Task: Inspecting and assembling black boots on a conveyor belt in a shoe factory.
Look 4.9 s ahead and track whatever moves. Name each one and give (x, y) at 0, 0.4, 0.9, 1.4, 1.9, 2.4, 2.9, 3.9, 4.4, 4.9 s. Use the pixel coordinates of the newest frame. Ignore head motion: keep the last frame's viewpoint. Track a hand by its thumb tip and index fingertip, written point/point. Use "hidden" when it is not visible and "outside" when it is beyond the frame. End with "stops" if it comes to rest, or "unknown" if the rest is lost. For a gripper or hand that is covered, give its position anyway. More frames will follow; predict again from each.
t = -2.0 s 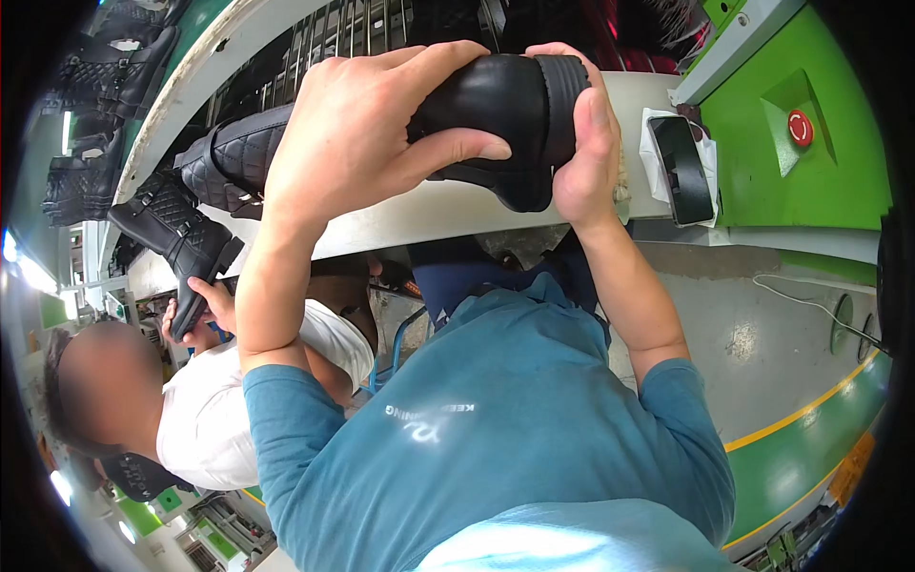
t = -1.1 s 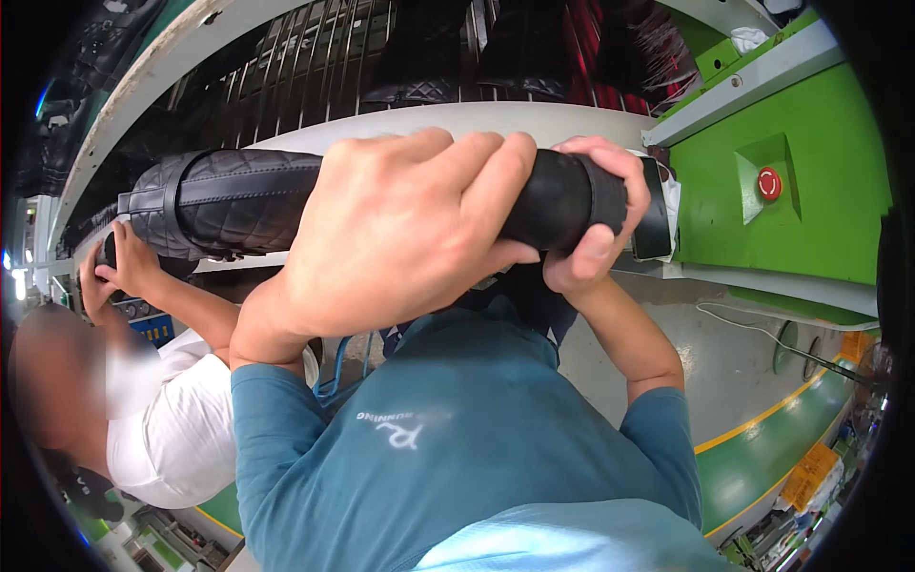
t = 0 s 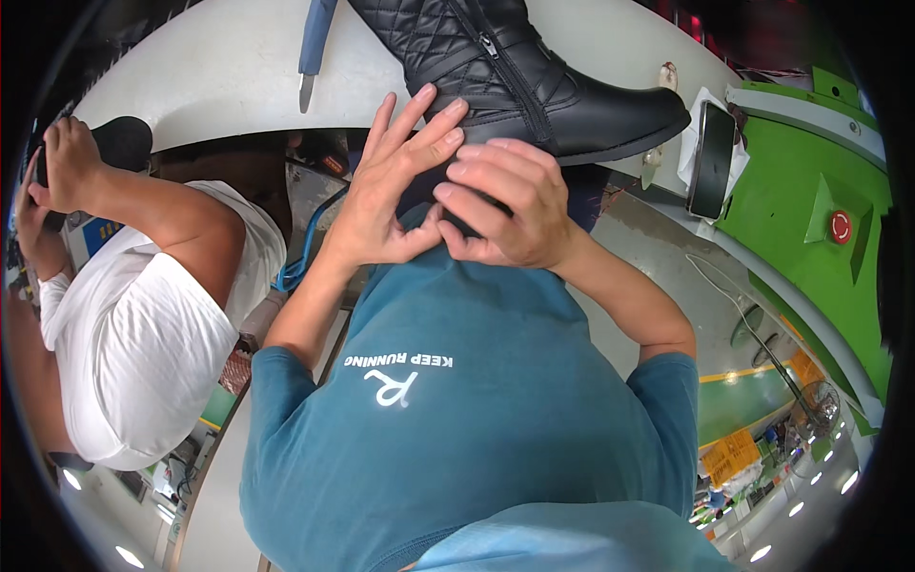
black quilted tall boot: (479, 64) (501, 97) (521, 99) (515, 101) (498, 63) (478, 48) (482, 37) (574, 89) stops
left hand: (447, 201)/(467, 136) (493, 201)/(462, 129) (525, 188)/(490, 135) (520, 180)/(492, 133) (510, 177)/(486, 126) (612, 168)/(620, 75) (602, 162)/(619, 83) (509, 182)/(511, 103) (534, 171)/(533, 109) (538, 161)/(533, 109)
right hand: (448, 206)/(440, 193) (574, 172)/(578, 140) (564, 164)/(585, 158) (560, 163)/(587, 110) (610, 147)/(628, 99) (625, 163)/(632, 140) (632, 152)/(639, 78) (555, 180)/(574, 154) (556, 185)/(577, 169) (563, 187)/(608, 142)

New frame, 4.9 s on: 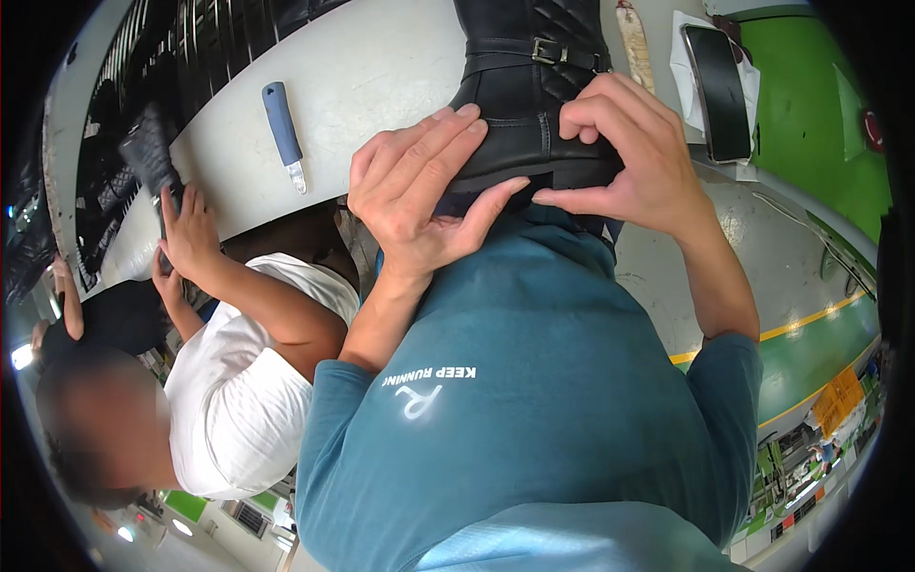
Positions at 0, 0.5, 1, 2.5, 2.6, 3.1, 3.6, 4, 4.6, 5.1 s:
black quilted tall boot: (529, 79) (518, 35) (291, 39) hidden hidden hidden hidden hidden hidden hidden
black quilted tall boot: hidden hidden hidden outside outside outside outside (413, 259) (388, 437) (420, 374)
left hand: (511, 174)/(479, 129) (510, 208)/(487, 183) (483, 140)/(397, 92) unknown
right hand: (550, 189)/(570, 129) (559, 62)/(554, 27) (469, 271)/(451, 145) (533, 81)/(538, 72) (535, 81)/(541, 75) (532, 77)/(537, 72) (566, 64)/(579, 46) (559, 124)/(537, 82) (432, 401)/(552, 69) (489, 95)/(580, 81)

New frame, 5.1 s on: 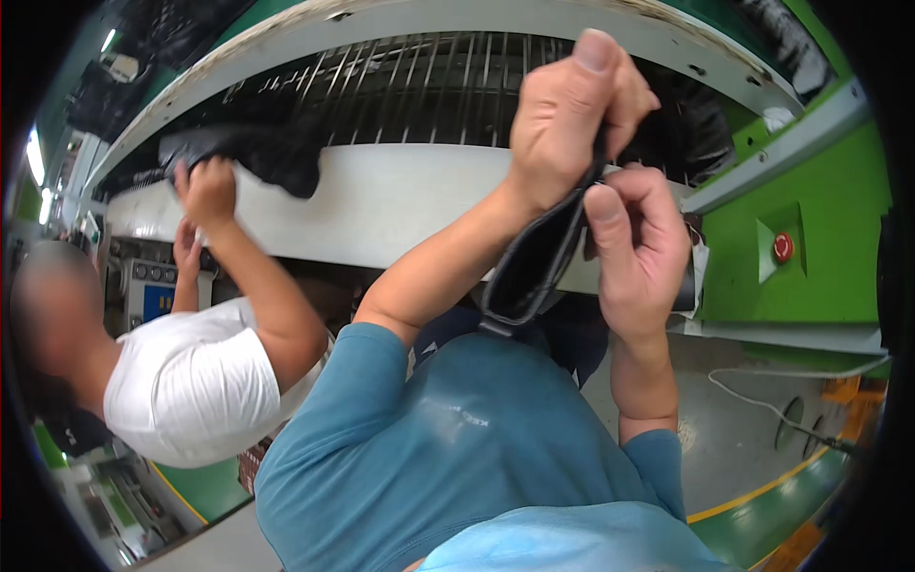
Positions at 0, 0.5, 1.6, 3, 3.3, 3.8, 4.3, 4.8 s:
black quilted tall boot: (550, 250) (567, 225) (616, 275) (627, 302) (640, 322) (603, 327) (578, 371) (574, 350)
black rubber sole: hidden hidden (733, 1) (494, 146) (526, 184) (534, 185) (552, 203) (555, 170)
left hand: (589, 40)/(618, 142) (541, 7)/(568, 106) (824, 149)/(784, 136) (503, 64)/(489, 44) (537, 123)/(534, 113) (538, 129)/(544, 119) (555, 182)/(566, 160) (552, 180)/(562, 142)
right hand: (581, 194)/(596, 209) (610, 166)/(624, 140) (605, 199)/(561, 197) (609, 202)/(558, 220) (635, 212)/(583, 205) (624, 268)/(591, 218) (582, 362)/(579, 246) (595, 305)/(562, 237)

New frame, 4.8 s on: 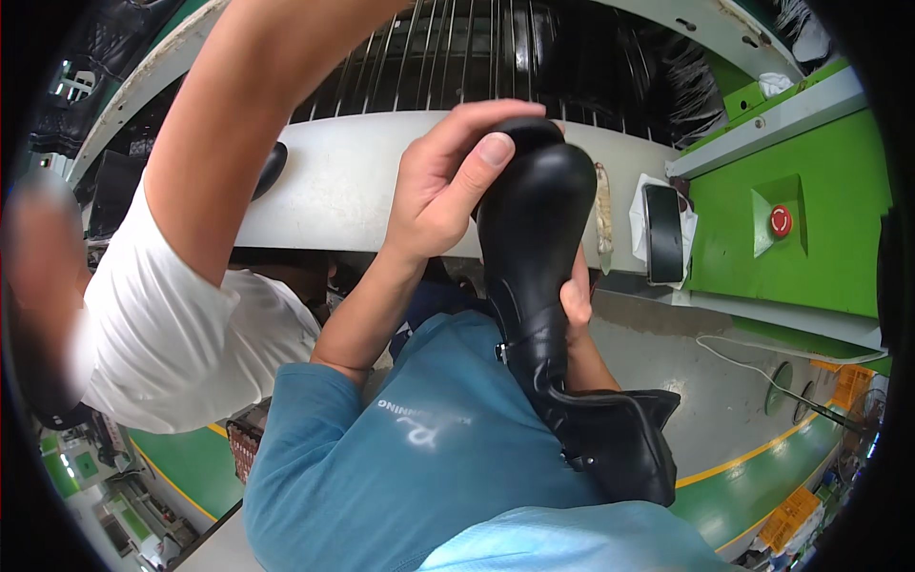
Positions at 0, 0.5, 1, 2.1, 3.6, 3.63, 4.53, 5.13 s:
black quilted tall boot: (550, 336) (541, 350) (540, 348) (549, 346) (571, 326) (575, 330) (590, 333) (540, 201)
black rubber sole: (518, 136) (514, 115) (514, 116) (506, 135) (486, 175) (488, 183) (484, 222) (471, 320)
left hand: (513, 149)/(525, 104) (539, 203)/(532, 103) (544, 198)/(532, 107) (559, 198)/(540, 111) (465, 251)/(433, 128) (465, 261)/(440, 138) (475, 301)/(482, 217) (427, 317)/(424, 256)
right hand: (571, 288)/(533, 208) (551, 283)/(557, 206) (549, 274)/(559, 204) (561, 284)/(559, 202) (593, 255)/(628, 221) (607, 253)/(638, 217) (611, 242)/(607, 206) (604, 216)/(599, 233)

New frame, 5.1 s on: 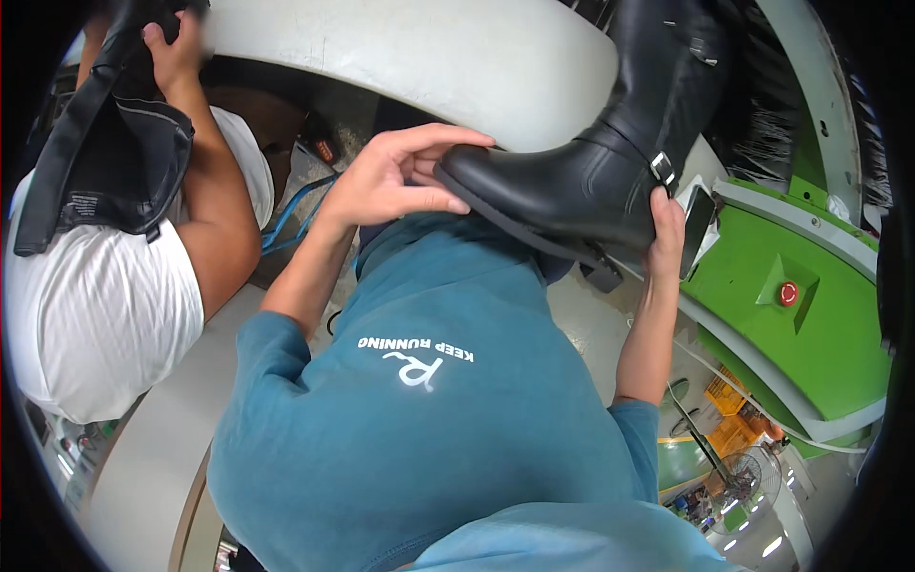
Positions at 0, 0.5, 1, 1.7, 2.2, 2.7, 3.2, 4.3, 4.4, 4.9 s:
black quilted tall boot: (629, 143) (609, 122) (610, 122) (617, 131) (628, 115) (757, 191) (694, 115) (702, 119) (704, 118) (697, 169)
black rubber sole: (526, 232) (561, 179) (548, 175) (575, 181) (591, 182) (735, 269) (744, 191) (742, 189) (743, 189) (737, 236)
left hand: (463, 205)/(490, 133) (503, 180)/(520, 127) (526, 186)/(542, 136) (560, 188)/(569, 149) (554, 183)/(555, 142) (724, 212)/(817, 177) (674, 178)/(744, 106) (667, 182)/(734, 102) (667, 184)/(734, 104) (655, 232)/(731, 163)
right hand: (661, 186)/(641, 195) (585, 196)/(615, 146) (554, 187)/(568, 161) (586, 191)/(609, 177) (655, 128)/(644, 108) (757, 201)/(803, 148) (735, 214)/(736, 147) (761, 226)/(738, 135) (760, 229)/(739, 138) (754, 233)/(751, 199)

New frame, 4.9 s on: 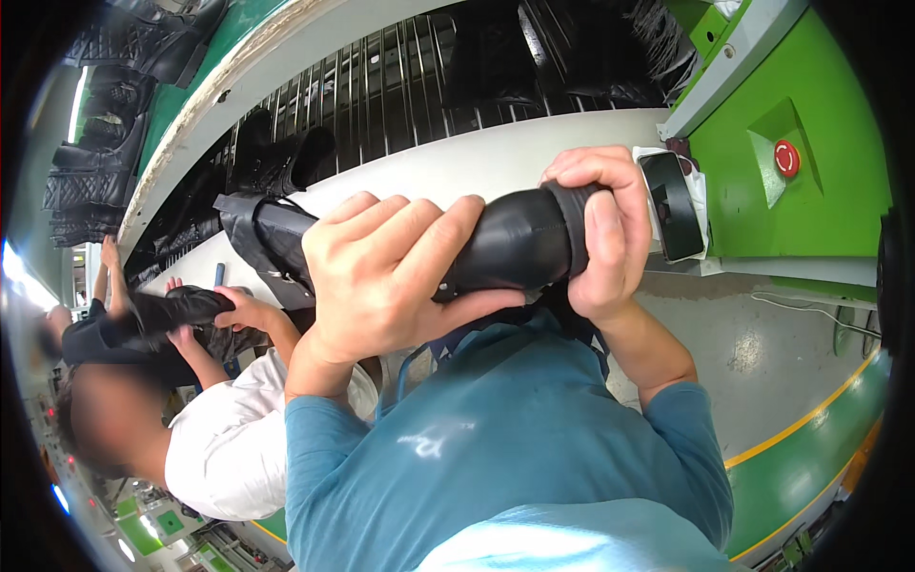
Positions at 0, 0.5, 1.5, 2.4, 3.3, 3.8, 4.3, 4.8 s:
black quilted tall boot: (443, 250) (439, 260) (447, 207) (451, 201) (483, 212) (491, 217) (500, 207) (504, 200)
black rubber sole: (575, 226) (586, 233) (510, 269) (514, 253) (483, 274) (499, 263) (503, 259) (501, 280)
left hand: (499, 297)/(469, 207) (507, 309)/(481, 220) (495, 289)/(464, 245) (499, 279)/(465, 242) (467, 287)/(432, 254) (496, 269)/(471, 244) (490, 263)/(469, 238) (481, 289)/(447, 253)
right hand: (587, 203)/(566, 175) (573, 229)/(564, 198) (540, 254)/(529, 239) (551, 238)/(542, 186) (528, 276)/(511, 238) (525, 267)/(519, 230) (538, 258)/(531, 202) (529, 198)/(536, 153)

